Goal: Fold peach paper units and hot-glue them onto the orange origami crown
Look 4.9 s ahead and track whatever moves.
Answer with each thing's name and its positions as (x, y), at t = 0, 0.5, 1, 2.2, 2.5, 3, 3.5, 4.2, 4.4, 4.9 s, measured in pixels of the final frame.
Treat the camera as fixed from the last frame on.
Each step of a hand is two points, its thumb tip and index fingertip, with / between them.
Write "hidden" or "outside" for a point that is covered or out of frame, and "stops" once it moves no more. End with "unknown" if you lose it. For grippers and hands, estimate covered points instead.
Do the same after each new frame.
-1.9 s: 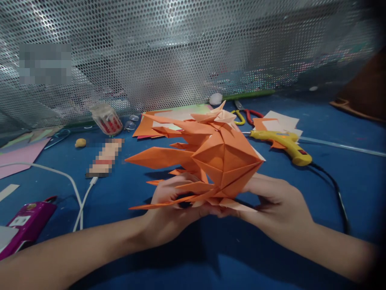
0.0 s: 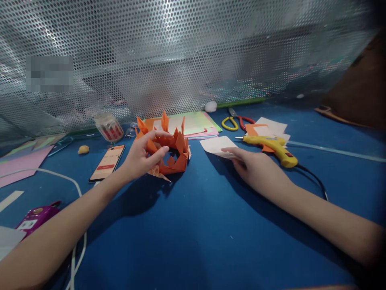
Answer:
peach paper sheet: (220, 147) (220, 148) (219, 151) (214, 191) (214, 190) (212, 185) (215, 185) stops
left hand: (170, 149)/(170, 138) (175, 148)/(169, 132) (155, 159)/(161, 129) (196, 211)/(205, 207) (200, 208)/(208, 216) (238, 261)/(217, 211) (234, 276)/(218, 206) (234, 276)/(220, 209) (232, 276)/(219, 208) (231, 277)/(219, 208)
right hand: (236, 160)/(224, 151) (233, 162)/(222, 159) (226, 165)/(220, 168) (249, 163)/(237, 170) (226, 212)/(242, 219) (215, 185)/(230, 199) (221, 182)/(235, 194) (222, 184)/(235, 196) (221, 185)/(236, 197) (223, 184)/(232, 187)

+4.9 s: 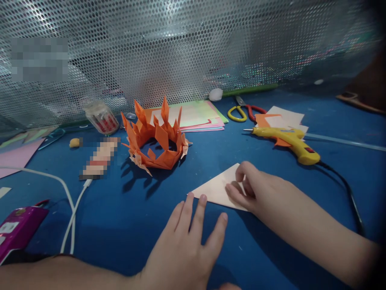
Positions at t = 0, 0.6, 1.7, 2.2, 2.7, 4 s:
peach paper sheet: (225, 189) (223, 190) (230, 193) (235, 194) (236, 196) (220, 214)
left hand: outside/(225, 214) outside/(221, 210) outside/(206, 206) (228, 248)/(184, 211) (222, 230)/(210, 197) (224, 282)/(221, 189)
right hand: (230, 185)/(241, 189) (232, 183)/(234, 187) (237, 209)/(249, 203) (272, 231)/(255, 207) unknown

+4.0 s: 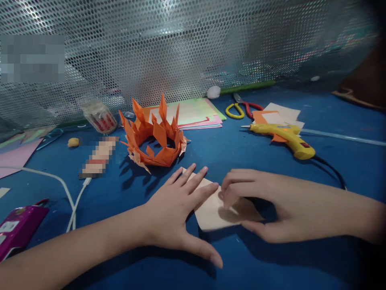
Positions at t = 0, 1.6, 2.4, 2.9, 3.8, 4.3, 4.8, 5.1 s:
peach paper sheet: (218, 208) (219, 195) (215, 195) (213, 195) (209, 195) (213, 197) stops
left hand: (222, 272)/(219, 185) (205, 210)/(214, 218) (210, 214)/(211, 207) (208, 200)/(211, 177) (208, 205)/(211, 178) (205, 207)/(216, 183) (211, 200)/(215, 176) (208, 206)/(212, 179)
right hand: (243, 221)/(238, 218) (231, 199)/(228, 201) unknown

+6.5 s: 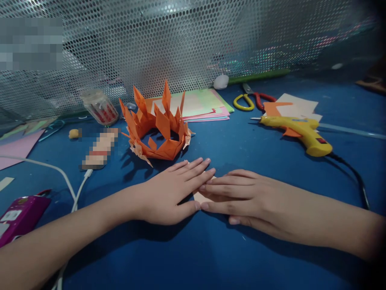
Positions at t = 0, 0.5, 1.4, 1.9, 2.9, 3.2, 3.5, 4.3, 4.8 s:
peach paper sheet: (204, 197) (207, 196) (205, 194) (218, 192) (227, 218) (233, 228) (230, 223) (227, 214) (224, 194)
left hand: (204, 205)/(213, 174) (201, 207)/(214, 175) (201, 207)/(215, 174) (198, 207)/(213, 175) (214, 200)/(211, 206) (218, 203)/(214, 214) (216, 199)/(215, 211) (217, 196)/(217, 199) (222, 198)/(213, 167)
right hand: (225, 215)/(196, 206) (237, 207)/(218, 215) (220, 215)/(204, 209) (285, 199)/(258, 205) (220, 192)/(214, 188) (217, 190)/(222, 194) (225, 189)/(231, 195) (225, 189)/(228, 198) (222, 171)/(238, 184)

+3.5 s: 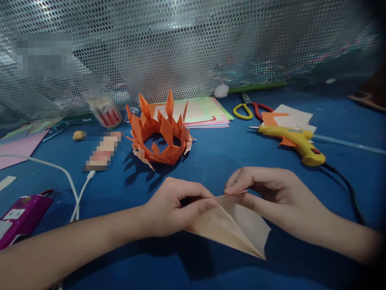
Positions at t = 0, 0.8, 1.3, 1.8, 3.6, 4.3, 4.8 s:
peach paper sheet: (229, 226) (226, 217) (224, 199) (226, 200) (219, 193) (217, 171) (222, 190)
torn peach paper strip: hidden hidden (243, 170) (250, 183) (305, 118) (304, 120) (302, 124)
left hand: (217, 203)/(215, 214) (217, 200)/(217, 203) (222, 201)/(214, 173) (222, 194)/(186, 198) (213, 186)/(203, 172) (209, 203)/(219, 180) (208, 208)/(217, 179)
right hand: (225, 194)/(230, 200) (225, 194)/(228, 202) (223, 177)/(237, 190) (236, 169)/(262, 192) (307, 117)/(311, 117) (288, 112)/(293, 95) (241, 205)/(235, 208)

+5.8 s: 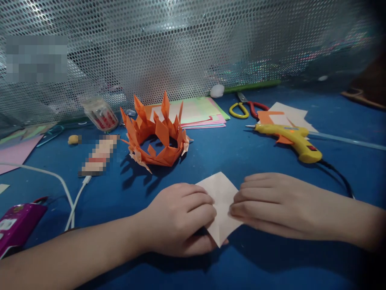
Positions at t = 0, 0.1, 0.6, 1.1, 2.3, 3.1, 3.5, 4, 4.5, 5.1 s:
peach paper sheet: (221, 206) (221, 201) (227, 213) (225, 209) (222, 199) (217, 198) (217, 198) (217, 198) (216, 199) (214, 196)
left hand: (221, 233)/(217, 227) (216, 224)/(216, 227) (204, 207)/(216, 217) (224, 238)/(220, 244) (204, 205)/(211, 200) (205, 221)/(211, 213) (205, 224)/(216, 212) (206, 231)/(212, 218) (205, 229)/(207, 222) (195, 230)/(200, 231)
right hand: (238, 214)/(236, 221) (239, 223)/(238, 230) (236, 202)/(243, 215) (260, 220)/(242, 221) (222, 190)/(223, 199) (226, 186)/(223, 195) (228, 186)/(221, 192) (228, 186)/(220, 191) (228, 191)/(218, 195) (233, 211)/(223, 216)

